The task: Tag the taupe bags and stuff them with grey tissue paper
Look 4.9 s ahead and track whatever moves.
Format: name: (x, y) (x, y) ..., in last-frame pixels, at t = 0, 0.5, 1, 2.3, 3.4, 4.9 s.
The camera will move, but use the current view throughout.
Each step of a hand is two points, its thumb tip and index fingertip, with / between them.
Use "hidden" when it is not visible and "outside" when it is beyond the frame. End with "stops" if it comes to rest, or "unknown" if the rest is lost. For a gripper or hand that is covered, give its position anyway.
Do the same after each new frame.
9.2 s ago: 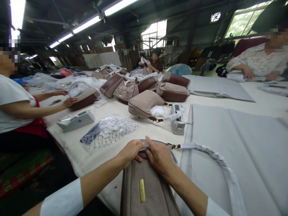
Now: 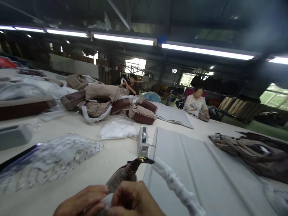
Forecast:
taupe handbag with wrapped strap: (122, 192) (113, 203) hidden (112, 215) (112, 210) (120, 198)
small white zipper-pull sleeve: (107, 201) (108, 195) (108, 190) (121, 176) (113, 175) (110, 179)
right hand: (105, 215)/(111, 211) outside/(112, 202) unknown

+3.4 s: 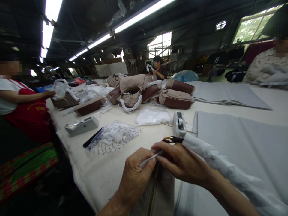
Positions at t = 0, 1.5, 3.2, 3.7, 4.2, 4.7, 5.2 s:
taupe handbag with wrapped strap: (155, 192) (161, 182) hidden hidden (154, 172) (147, 177) (148, 181)
small white zipper-pull sleeve: (151, 158) (149, 161) hidden hidden (144, 159) (148, 158) (150, 159)
right hand: (160, 157)/(154, 151) (165, 158)/(158, 156) (183, 127)/(183, 130) (186, 133)/(190, 136) (180, 153)/(182, 160) (149, 157)/(156, 165) (151, 161)/(153, 166)

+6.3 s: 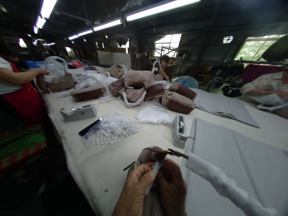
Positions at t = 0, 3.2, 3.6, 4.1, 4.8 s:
small white zipper-pull sleeve: hidden (131, 135) (145, 154) (144, 157) (142, 158)
left hand: (157, 170)/(156, 176) (131, 134)/(128, 135) (146, 151)/(144, 151) (144, 154)/(143, 154) (143, 156)/(144, 159)
right hand: (156, 168)/(160, 163) (203, 190)/(199, 183) (164, 159)/(161, 159) (154, 162)/(155, 163) (160, 160)/(157, 162)

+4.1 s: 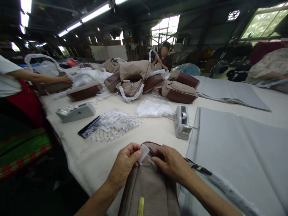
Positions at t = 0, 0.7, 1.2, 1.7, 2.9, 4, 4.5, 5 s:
small white zipper-pull sleeve: (143, 154) (141, 156) (152, 155) (151, 157) (149, 151) (154, 157) (154, 156) (151, 156)
left hand: (143, 150)/(142, 151) (141, 153)/(143, 156) (151, 155)/(155, 157) (154, 157)/(156, 159) (153, 153)/(153, 155) (151, 156)/(156, 159) (151, 157)/(155, 164) (155, 158)/(159, 159)
right hand: (155, 157)/(157, 159) (161, 156)/(158, 158) (158, 157)/(155, 159) (161, 159)/(158, 164) (158, 154)/(159, 160) (159, 156)/(154, 157) (158, 160)/(157, 160) (158, 161)/(157, 160)

